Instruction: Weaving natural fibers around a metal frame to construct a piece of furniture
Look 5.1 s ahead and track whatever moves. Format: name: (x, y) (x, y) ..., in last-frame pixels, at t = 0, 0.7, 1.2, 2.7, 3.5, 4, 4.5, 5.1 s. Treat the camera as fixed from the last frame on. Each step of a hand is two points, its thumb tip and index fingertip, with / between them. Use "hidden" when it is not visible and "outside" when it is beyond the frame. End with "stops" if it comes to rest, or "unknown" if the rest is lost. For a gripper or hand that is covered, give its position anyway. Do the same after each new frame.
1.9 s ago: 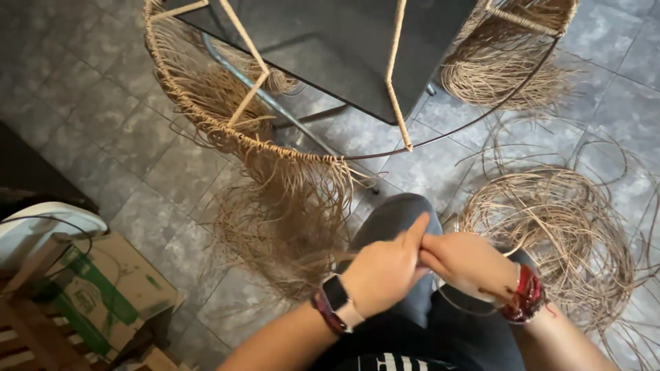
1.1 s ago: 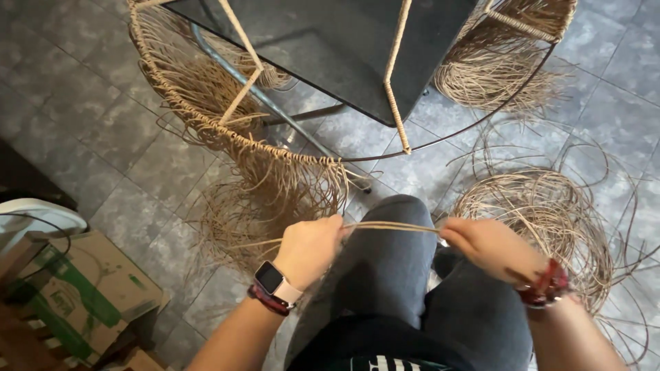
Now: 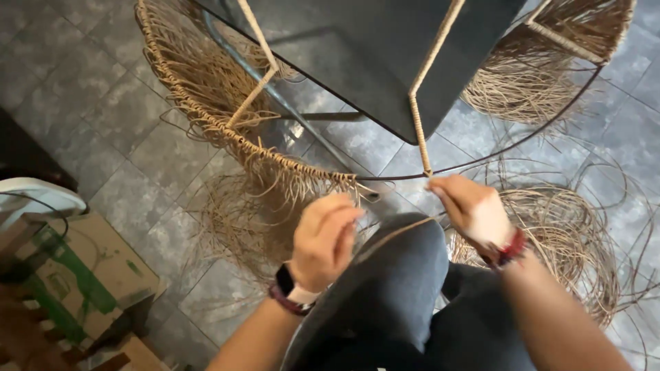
tan fiber strand: (412, 225) (395, 197) (407, 188) (396, 221) (369, 211) (367, 201) (365, 199) (366, 194)
left hand: (353, 225)/(361, 212) (396, 236)/(395, 229) (406, 180)/(396, 175) (399, 265)/(395, 287) (367, 292)/(347, 300) (365, 241)/(362, 257) (366, 217)/(364, 236) (364, 197)/(364, 196)
right hand: (433, 190)/(425, 184) (397, 223)/(390, 213) (412, 201)/(410, 188) (401, 219)/(394, 209) (377, 206)/(372, 202) (372, 209)/(367, 205) (372, 212)/(367, 207) (371, 215)/(365, 209)

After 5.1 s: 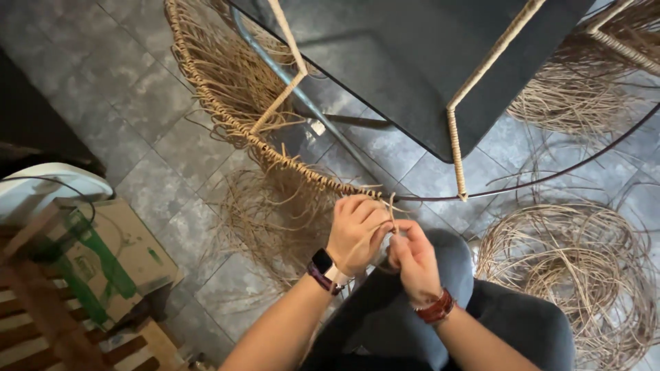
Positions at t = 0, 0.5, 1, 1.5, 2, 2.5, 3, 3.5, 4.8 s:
tan fiber strand: (392, 216) (399, 207) (386, 197) (383, 208) (375, 206) hidden hidden hidden hidden
tan fiber strand: hidden hidden hidden hidden hidden hidden hidden (535, 265) outside
left hand: (391, 222)/(390, 220) (394, 178)/(394, 180) (382, 140)/(375, 151) (377, 243)/(385, 249) (366, 246)/(378, 235) (577, 304)/(583, 306) (605, 297)/(597, 294) (547, 269)/(546, 274) outside
right hand: (395, 237)/(390, 230) (406, 224)/(393, 230) (397, 248)/(390, 258) (395, 250)/(402, 259) (382, 205)/(385, 193) (555, 302)/(561, 281) (556, 294)/(553, 290) (534, 266)/(534, 263) outside

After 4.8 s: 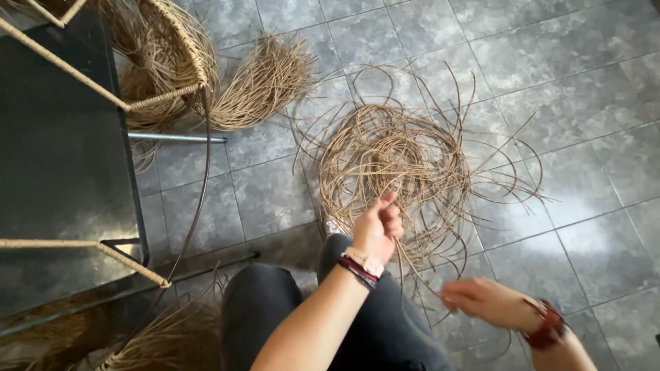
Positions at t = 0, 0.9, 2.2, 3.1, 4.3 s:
tan fiber strand: (415, 270) (451, 300) (436, 259) (391, 235) (313, 304)
left hand: (378, 198)/(395, 196) (430, 259)/(441, 277) (409, 216)/(425, 227) (412, 245)/(418, 263) (234, 296)/(237, 284)
right hand: (447, 298)/(455, 312) (436, 225)/(411, 234) (451, 269)/(461, 293) (411, 254)/(393, 239) (363, 301)/(363, 310)

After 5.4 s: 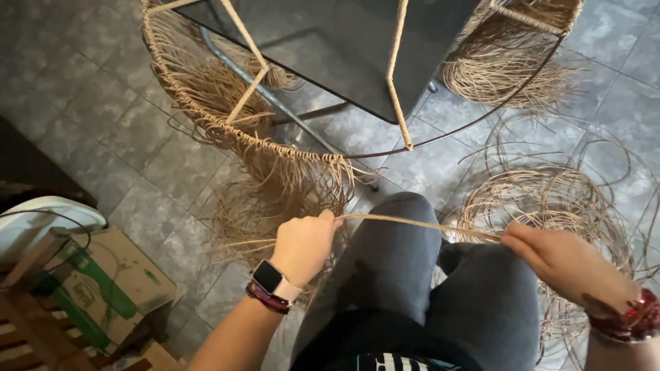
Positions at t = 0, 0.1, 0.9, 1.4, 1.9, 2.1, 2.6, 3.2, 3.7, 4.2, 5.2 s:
tan fiber strand: (418, 224) (412, 234) (408, 227) (389, 219) (392, 173) (366, 134) (389, 172) (394, 165) (380, 180) (382, 196) (364, 185)
left hand: (348, 228)/(336, 225) (376, 249)/(372, 207) (373, 234)/(362, 235) (318, 216)/(307, 221) (342, 201)/(345, 186) (367, 189)/(371, 173) (388, 206)/(390, 206) (391, 155)/(380, 146) (379, 209)/(377, 221) (387, 255)/(379, 268) (371, 229)/(367, 245)
right hand: (499, 241)/(507, 252) (469, 244)/(469, 249) (446, 235)/(455, 244) (458, 237)/(471, 242) (436, 173)/(425, 164) (388, 144)/(382, 135) (386, 193)/(388, 175) (400, 175)/(398, 167) (384, 187)/(385, 185) (385, 186)/(384, 187) (370, 187)/(365, 187)

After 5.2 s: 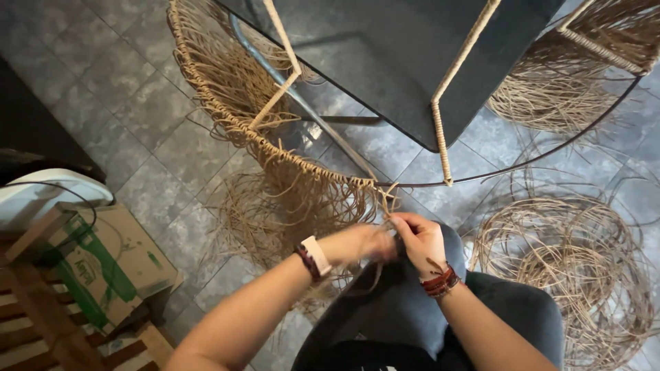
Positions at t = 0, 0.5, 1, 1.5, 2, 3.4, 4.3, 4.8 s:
tan fiber strand: (387, 212) (382, 209) (377, 210) (378, 205) (377, 184) (376, 196) hidden hidden
left hand: (389, 262)/(382, 278) (385, 263)/(381, 273) (379, 263)/(369, 268) (377, 216)/(370, 214) (368, 144)/(362, 154) (365, 239)/(372, 217) (589, 291)/(591, 292) (638, 317)/(644, 333)
right hand: (393, 216)/(388, 215) (390, 217)/(383, 216) (385, 214)/(378, 211) (384, 220)/(378, 217) (388, 218)/(390, 223) (393, 206)/(387, 180) (532, 308)/(539, 315) (625, 365)/outside

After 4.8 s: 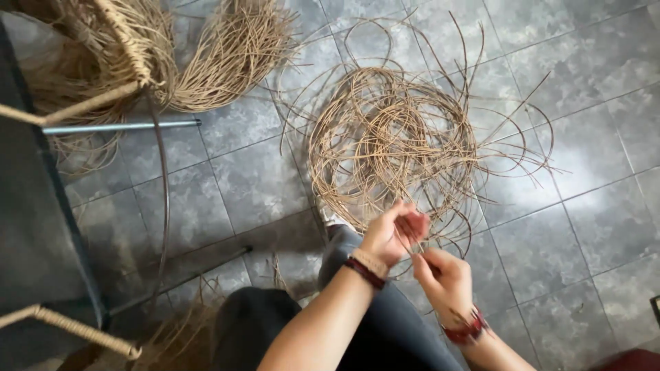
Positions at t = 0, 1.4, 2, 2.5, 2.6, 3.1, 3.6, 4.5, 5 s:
tan fiber strand: (415, 240) (500, 304) (506, 280) (468, 342) (466, 324) (408, 358) (354, 346) outside outside
left hand: (399, 198)/(409, 208) (492, 326)/(497, 307) (474, 362)/(487, 355) (474, 352)/(469, 370) (460, 347)/(456, 347) (405, 366)/(423, 353) (254, 287)/(276, 285) outside outside
right hand: (416, 257)/(427, 277) (498, 269)/(489, 299) (482, 278)/(464, 305) (463, 277)/(430, 279) (456, 286)/(440, 311) (412, 320)/(377, 320) (390, 355)/outside outside outside

